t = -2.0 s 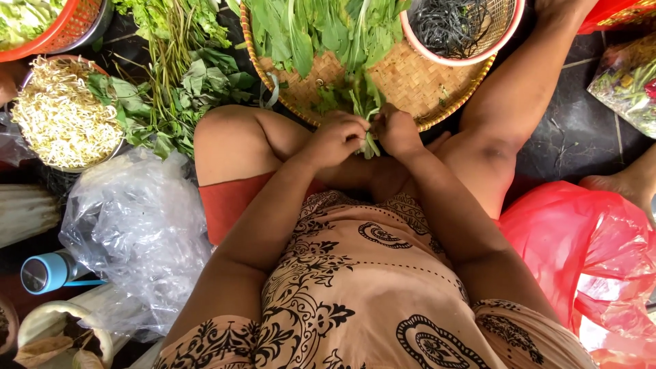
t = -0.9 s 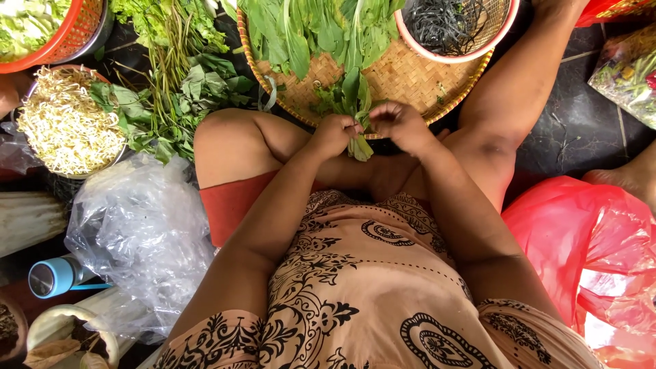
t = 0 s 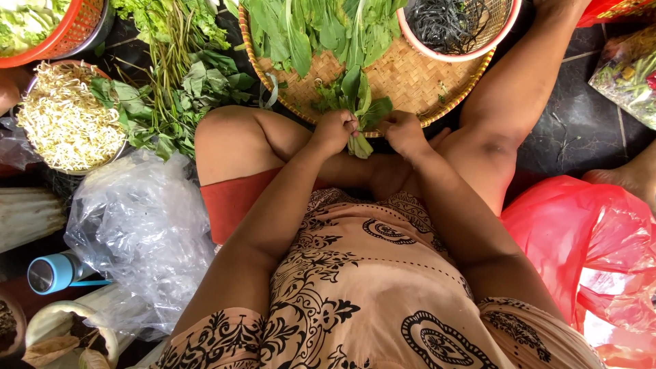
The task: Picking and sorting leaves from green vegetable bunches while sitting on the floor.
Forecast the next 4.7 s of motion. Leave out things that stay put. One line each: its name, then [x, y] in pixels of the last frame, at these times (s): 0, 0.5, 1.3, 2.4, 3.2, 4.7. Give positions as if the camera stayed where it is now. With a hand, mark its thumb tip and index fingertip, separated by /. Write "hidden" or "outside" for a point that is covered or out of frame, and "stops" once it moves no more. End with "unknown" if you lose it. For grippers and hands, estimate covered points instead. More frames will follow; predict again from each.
left hand: [359, 126]/[356, 130] [357, 125]/[357, 125] [351, 128]/[351, 120] [358, 124]/[359, 123] [352, 119]/[344, 110] [355, 127]/[356, 128]
right hand: [381, 125]/[381, 119] [356, 132]/[359, 122] [356, 127]/[358, 117] [366, 117]/[370, 114] [367, 123]/[369, 120] [355, 134]/[361, 123]

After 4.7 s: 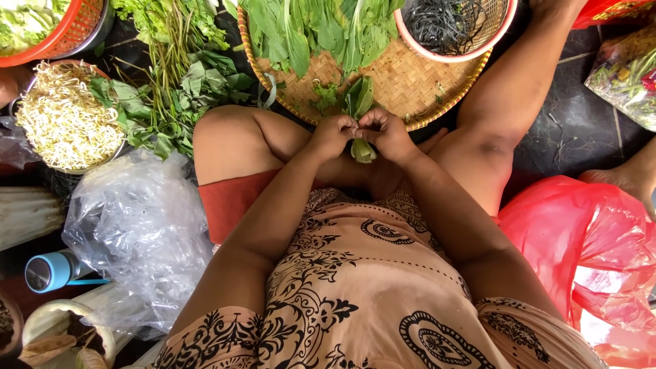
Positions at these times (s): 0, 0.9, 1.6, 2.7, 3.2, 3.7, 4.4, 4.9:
small bok choy bunch: hidden hidden hidden hidden hidden [333, 4] [320, 2] outside
left hand: [355, 128]/[355, 129] [350, 129]/[343, 115] [356, 126]/[359, 122] [354, 116]/[353, 112] [327, 91]/[328, 85] [329, 82]/[333, 77] [338, 88]/[343, 83] [334, 81]/[348, 80]
right hand: [355, 134]/[360, 124] [356, 131]/[356, 126] [362, 125]/[359, 127] [353, 126]/[364, 118] outside outside outside outside

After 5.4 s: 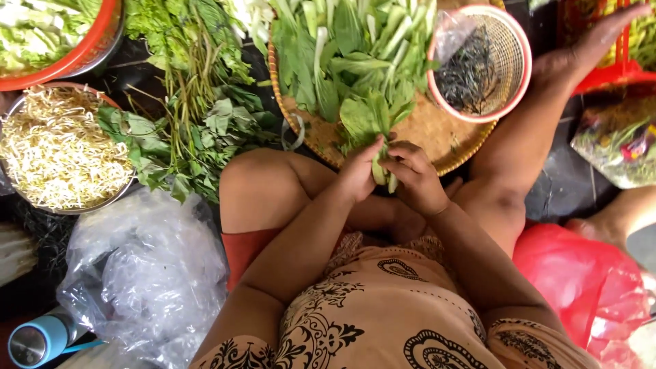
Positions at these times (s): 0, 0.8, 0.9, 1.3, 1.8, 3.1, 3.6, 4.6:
small bok choy bunch: [373, 133] [390, 136] [390, 138] [396, 139] [393, 152] [397, 136] [381, 149] [374, 149]
left hand: [380, 129]/[393, 134] [402, 147]/[408, 148] [401, 148]/[404, 148] [396, 148]/[400, 143] [404, 154]/[400, 161] [383, 152]/[382, 153] [393, 161]/[392, 166] [398, 159]/[389, 166]
right hand: [390, 162]/[379, 156] [397, 170]/[402, 158] [397, 170]/[401, 159] [428, 156]/[426, 148] [401, 168]/[404, 158] [413, 152]/[418, 142] [398, 161]/[396, 151] [383, 181]/[392, 151]

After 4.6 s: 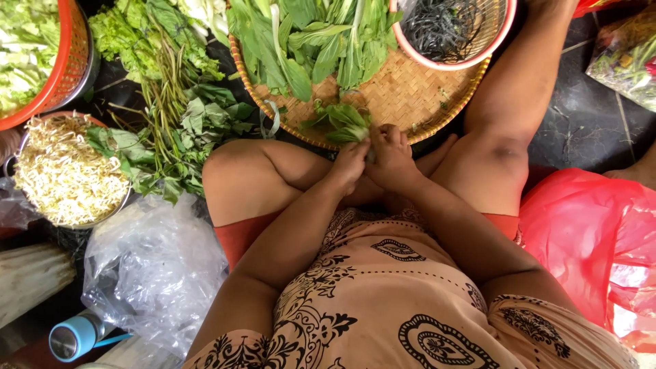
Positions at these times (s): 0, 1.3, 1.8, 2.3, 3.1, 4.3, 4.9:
small bok choy bunch: [354, 128] [363, 120] [356, 124] [357, 116] [402, 144] [356, 132] [359, 138]
left hand: [372, 133]/[373, 142] [366, 137]/[377, 142] [366, 146]/[366, 162] [359, 136]/[370, 133] [404, 168]/[398, 168] [362, 148]/[350, 146] [364, 157]/[361, 155]
right hand: [366, 159]/[371, 126] [367, 137]/[370, 139] [430, 17]/[433, 11] outside [366, 163]/[364, 153] [368, 148]/[370, 143] [363, 151]/[358, 149]

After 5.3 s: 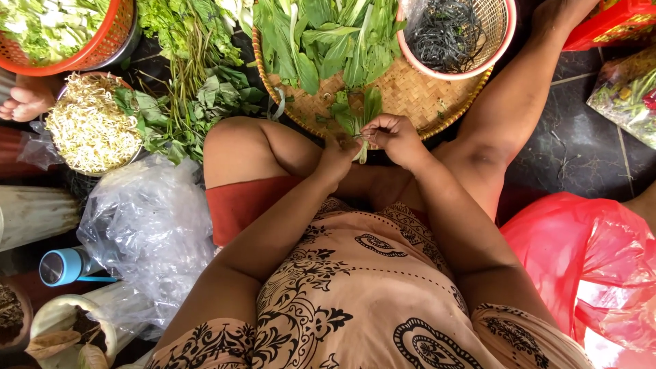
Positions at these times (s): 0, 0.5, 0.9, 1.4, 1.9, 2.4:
small bok choy bunch: [360, 123] [362, 134] stops
thin black tie strip: [365, 133] [362, 136] [356, 135] [358, 135] [360, 135] [358, 146]
left hand: [360, 140]/[347, 135] [359, 139]/[360, 133] [357, 140]/[356, 139] [359, 141]/[357, 151] [359, 142]/[360, 139] [355, 141]/[359, 141]
right hand: [364, 133]/[363, 132] [362, 136]/[362, 129] [358, 137]/[364, 127] [355, 140]/[354, 120] [363, 140]/[365, 133] [363, 150]/[360, 144]

